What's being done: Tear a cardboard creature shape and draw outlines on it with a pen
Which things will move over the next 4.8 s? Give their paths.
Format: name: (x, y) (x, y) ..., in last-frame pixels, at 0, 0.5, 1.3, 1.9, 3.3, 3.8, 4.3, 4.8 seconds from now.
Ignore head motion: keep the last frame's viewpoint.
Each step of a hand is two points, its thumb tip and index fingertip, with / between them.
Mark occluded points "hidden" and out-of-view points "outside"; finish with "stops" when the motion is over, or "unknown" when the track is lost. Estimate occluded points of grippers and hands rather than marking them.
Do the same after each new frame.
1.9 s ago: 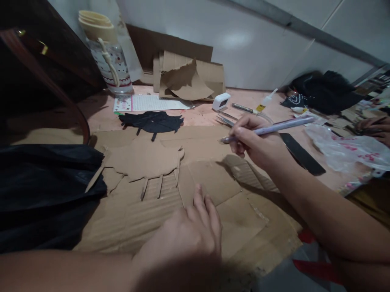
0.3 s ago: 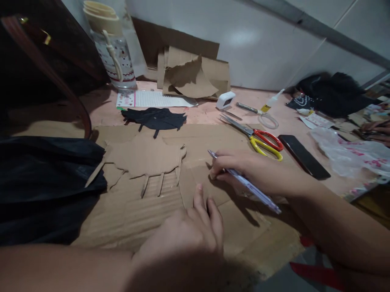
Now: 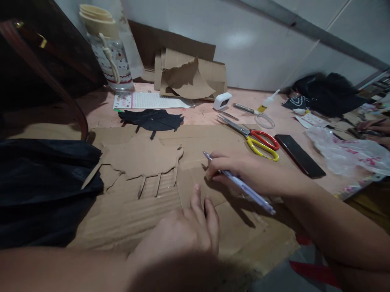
purple pen: (239, 183) (240, 182) (250, 144) (248, 165) (235, 158) (235, 159) (237, 157) (239, 152)
left hand: (194, 222)/(204, 202) (195, 230)/(205, 203) (201, 224)/(206, 201) (198, 223)/(206, 200) (204, 225)/(206, 199) (207, 222)/(206, 198) (204, 223)/(205, 200) (202, 222)/(205, 201)
right hand: (213, 182)/(211, 186) (215, 179)/(212, 182) (228, 141)/(227, 137) (208, 162)/(202, 158) (201, 174)/(206, 174) (202, 174)/(207, 173) (208, 174)/(212, 173) (214, 171)/(218, 170)

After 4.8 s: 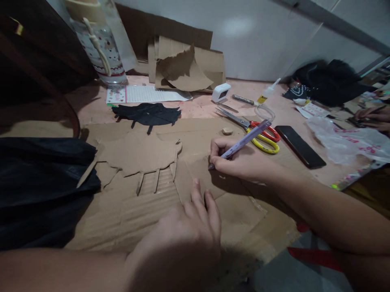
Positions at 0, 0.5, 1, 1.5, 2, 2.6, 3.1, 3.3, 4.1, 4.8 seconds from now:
purple pen: (240, 144) (241, 143) (243, 141) (242, 138) (246, 145) (231, 145) (230, 145) (229, 145) (237, 146) (246, 137)
right hand: (214, 165)/(218, 164) (214, 164)/(218, 164) (217, 161)/(221, 161) (218, 157)/(223, 157) (206, 157)/(212, 156) (198, 157)/(205, 157) (198, 157)/(205, 156) (197, 157)/(205, 156) (209, 162)/(215, 160) (213, 151)/(220, 150)

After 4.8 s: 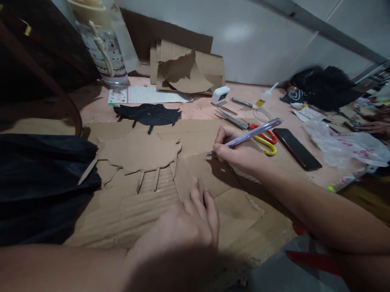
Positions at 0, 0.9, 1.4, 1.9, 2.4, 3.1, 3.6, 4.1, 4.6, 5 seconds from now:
purple pen: (244, 138) (237, 148) (237, 144) (238, 142) (238, 141) (239, 140) (260, 132) (243, 140) stops
right hand: (212, 151)/(219, 150) (209, 162)/(216, 161) (210, 156)/(215, 156) (210, 152)/(215, 154) (210, 152)/(216, 152) (210, 152)/(216, 152) (220, 134)/(224, 141) (211, 149)/(224, 151) (212, 150)/(224, 151) (216, 150)/(227, 150)

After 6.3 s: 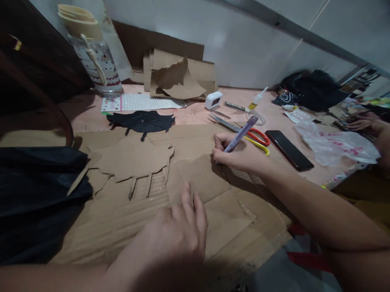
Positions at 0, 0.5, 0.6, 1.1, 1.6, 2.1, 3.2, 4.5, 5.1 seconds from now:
purple pen: (238, 139) (248, 126) (250, 128) (221, 157) (222, 156) (220, 157) (224, 149) (215, 163) (213, 163)
left hand: (190, 220)/(196, 195) (190, 218)/(196, 195) (192, 218)/(196, 195) (202, 215)/(199, 192) (202, 217)/(199, 192) (202, 216)/(198, 192) (200, 218)/(198, 192) (202, 223)/(200, 197) (204, 220)/(201, 198)
right hand: (213, 154)/(224, 154) (216, 130)/(230, 136) (216, 128)/(226, 137) (186, 168)/(194, 164) (189, 166)/(197, 167) (187, 167)/(195, 168) (187, 156)/(198, 158) (184, 172)/(192, 171) (182, 172)/(190, 173)

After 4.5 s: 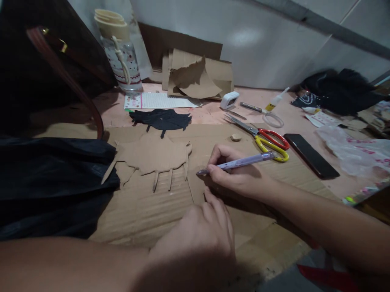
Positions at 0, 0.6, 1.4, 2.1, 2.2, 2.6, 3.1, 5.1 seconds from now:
purple pen: (236, 164) (235, 164) (239, 160) (246, 159) (245, 160) (257, 154) (278, 141) (235, 171)
brown cardboard creature cutout: (154, 154) (154, 154) (154, 154) (179, 140) (180, 142) (194, 140) (189, 137) (174, 138)
left hand: (220, 222)/(217, 197) (223, 219)/(218, 197) (208, 218)/(213, 189) (175, 178)/(184, 155) (188, 199)/(190, 177) (173, 165)/(180, 149) (189, 153)/(179, 131) (236, 277)/(226, 229)
right hand: (204, 171)/(212, 170) (202, 171)/(210, 172) (207, 163)/(216, 167) (212, 165)/(220, 167) (212, 164)/(220, 166) (221, 152)/(228, 159) (243, 131)/(244, 139) (202, 180)/(208, 181)

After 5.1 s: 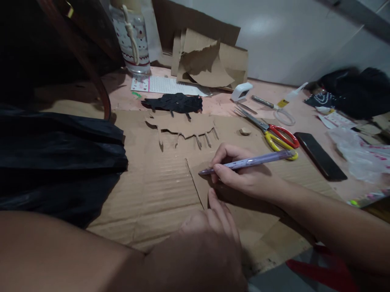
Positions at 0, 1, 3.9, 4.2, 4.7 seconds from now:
purple pen: (247, 163) (251, 163) (290, 162) (285, 184) (258, 173)
left hand: (235, 264)/(228, 220) (248, 252)/(219, 202) (237, 251)/(219, 203) (230, 231)/(218, 208) (224, 241)/(227, 218)
right hand: (211, 170)/(216, 171) (216, 174)/(224, 176) (238, 168)/(236, 168) (236, 183)/(229, 178) (223, 182)/(230, 183)

